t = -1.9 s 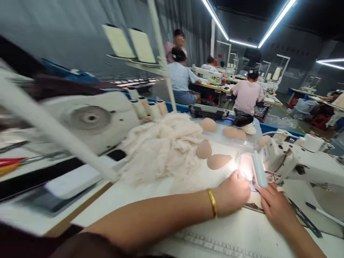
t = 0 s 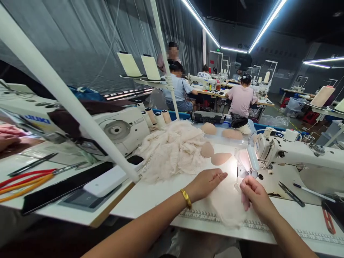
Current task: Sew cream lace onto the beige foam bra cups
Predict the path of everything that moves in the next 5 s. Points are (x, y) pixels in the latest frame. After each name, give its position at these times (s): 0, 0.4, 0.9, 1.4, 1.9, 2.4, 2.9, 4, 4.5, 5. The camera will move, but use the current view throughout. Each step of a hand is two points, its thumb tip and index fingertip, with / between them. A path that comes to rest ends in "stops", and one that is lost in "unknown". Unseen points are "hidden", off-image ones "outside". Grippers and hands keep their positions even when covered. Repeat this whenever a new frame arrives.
cream lace piece: (228, 201) (228, 178) (231, 178) (240, 182) (235, 197) (239, 169) (228, 167) (231, 163) stops
beige foam bra cup: (207, 149) (207, 149) (208, 148) (231, 185) (235, 196) (243, 179) stops
left hand: (226, 172)/(222, 180) (221, 159)/(219, 163) (221, 155)/(220, 159) (235, 176)/(234, 177) (236, 191)/(232, 186) (236, 183)/(237, 188) (241, 180)/(238, 185) (247, 179)/(243, 179) (247, 175)/(241, 176) (246, 176)/(245, 179)
right hand: (241, 182)/(243, 190) (244, 178)/(244, 185) (249, 175)/(247, 181) (243, 180)/(243, 184) (252, 184)/(250, 188) (249, 183)/(244, 188) (257, 186)/(247, 184) (255, 182)/(249, 180) stops

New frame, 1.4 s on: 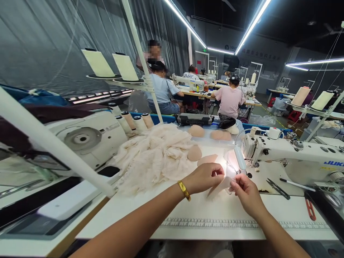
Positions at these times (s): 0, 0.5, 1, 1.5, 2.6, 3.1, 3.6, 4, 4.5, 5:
cream lace piece: (228, 183) (223, 200) (228, 171) (218, 170) (220, 165) (222, 164) (223, 165) (223, 164) (221, 160) (221, 194)
beige foam bra cup: (219, 188) (221, 199) (232, 179) (233, 177) (234, 178) (233, 177) (233, 177) (233, 177) (226, 162) (221, 189)
left hand: (223, 179)/(223, 179) (224, 194)/(221, 189) (226, 185)/(226, 190) (231, 182)/(228, 187) (237, 180)/(233, 180) (236, 176)/(231, 178) (236, 177)/(235, 180) (234, 175)/(234, 178) (229, 169)/(232, 171) (223, 187)/(226, 185)
right hand: (232, 182)/(232, 185) (240, 185)/(237, 189) (239, 183)/(234, 190) (247, 186)/(237, 185) (245, 182)/(239, 181) (245, 181)/(241, 182) (247, 182)/(240, 182) (246, 182)/(239, 180) (244, 180)/(239, 180) (231, 201)/(231, 192)

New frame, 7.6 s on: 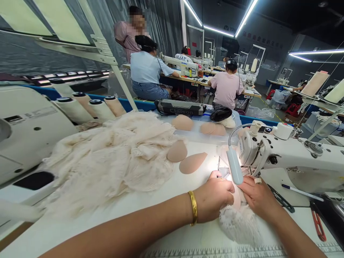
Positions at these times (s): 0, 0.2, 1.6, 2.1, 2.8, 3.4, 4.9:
cream lace piece: (240, 221) (239, 220) (233, 198) (227, 188) (236, 193) (232, 189) (230, 179)
beige foam bra cup: (238, 199) (237, 198) (229, 179) (227, 183) (236, 189) (231, 185) (230, 176)
left hand: (218, 205)/(226, 210) (217, 204)/(224, 210) (217, 185)/(220, 187) (222, 191)/(224, 184) (215, 194)/(223, 192) (220, 180)/(227, 186) (219, 183)/(227, 187)
right hand: (246, 189)/(237, 191) (246, 189)/(236, 190) (248, 180)/(241, 180) (238, 198)/(235, 188) unknown

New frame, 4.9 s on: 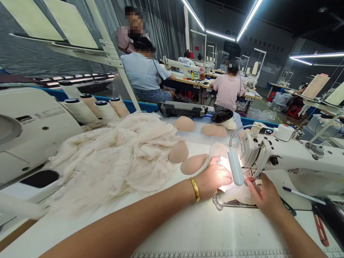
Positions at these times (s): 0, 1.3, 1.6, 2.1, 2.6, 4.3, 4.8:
cream lace piece: (231, 181) (229, 178) (228, 175) (220, 162) (221, 172) hidden hidden
beige foam bra cup: (231, 178) (228, 174) (227, 170) (224, 163) (229, 179) hidden hidden
left hand: (219, 184)/(228, 188) (229, 193)/(224, 194) (230, 185)/(227, 187) (212, 174)/(213, 179) (224, 191)/(227, 192) outside unknown
right hand: (251, 181)/(249, 181) (242, 193)/(237, 196) (242, 189)/(236, 187) (242, 190)/(238, 190) (242, 189)/(240, 192) unknown

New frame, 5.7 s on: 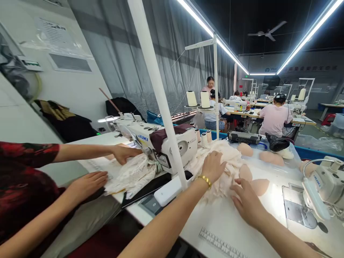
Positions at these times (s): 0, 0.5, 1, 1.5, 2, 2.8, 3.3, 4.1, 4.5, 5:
cream lace piece: (218, 163) (241, 192) (281, 240) (287, 247) (293, 243) (290, 253) (290, 248) (289, 253) (300, 244) (270, 194)
beige foam bra cup: (246, 173) (246, 173) (246, 173) (246, 173) (246, 173) (246, 173) (247, 170) (279, 231) (289, 233) (288, 220)
black thread snips: hidden hidden (310, 238) (300, 240) outside stops
right hand: (236, 195)/(231, 189) outside/(341, 235) (336, 256)/outside (312, 248)/outside outside/(318, 237) (306, 234)/(304, 243) (301, 215)/(301, 224) (302, 233)/(298, 220) (324, 234)/(314, 220) (305, 229)/(298, 235)

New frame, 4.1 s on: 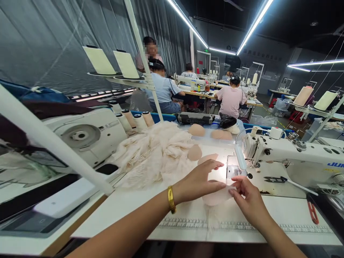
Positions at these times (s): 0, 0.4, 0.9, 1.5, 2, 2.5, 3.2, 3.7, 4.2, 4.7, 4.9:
cream lace piece: (219, 208) (222, 199) (214, 168) (216, 173) (215, 172) (221, 170) (220, 169) (220, 168) (220, 181) (225, 209) (225, 206)
beige foam bra cup: (218, 195) (221, 194) (229, 183) (231, 184) (232, 183) (234, 184) (233, 183) (233, 182) (227, 185) (227, 207) (228, 204)
left hand: (227, 187)/(226, 170) (226, 192)/(220, 186) (225, 186)/(223, 192) (232, 185)/(229, 187) (232, 187)/(231, 188) (235, 180)/(233, 180) (236, 178)/(235, 180) (235, 174)/(233, 174) (229, 208)/(232, 208) (217, 182)/(220, 188) (222, 185)/(223, 188)
right hand: (230, 190)/(230, 182) (238, 186)/(233, 178) (237, 186)/(233, 192) (246, 187)/(237, 191) (244, 187)/(236, 187) (245, 181)/(240, 182) (246, 181)/(240, 182) (246, 180)/(240, 180) (232, 186)/(235, 175) (238, 204)/(243, 187) (238, 203)/(243, 185)

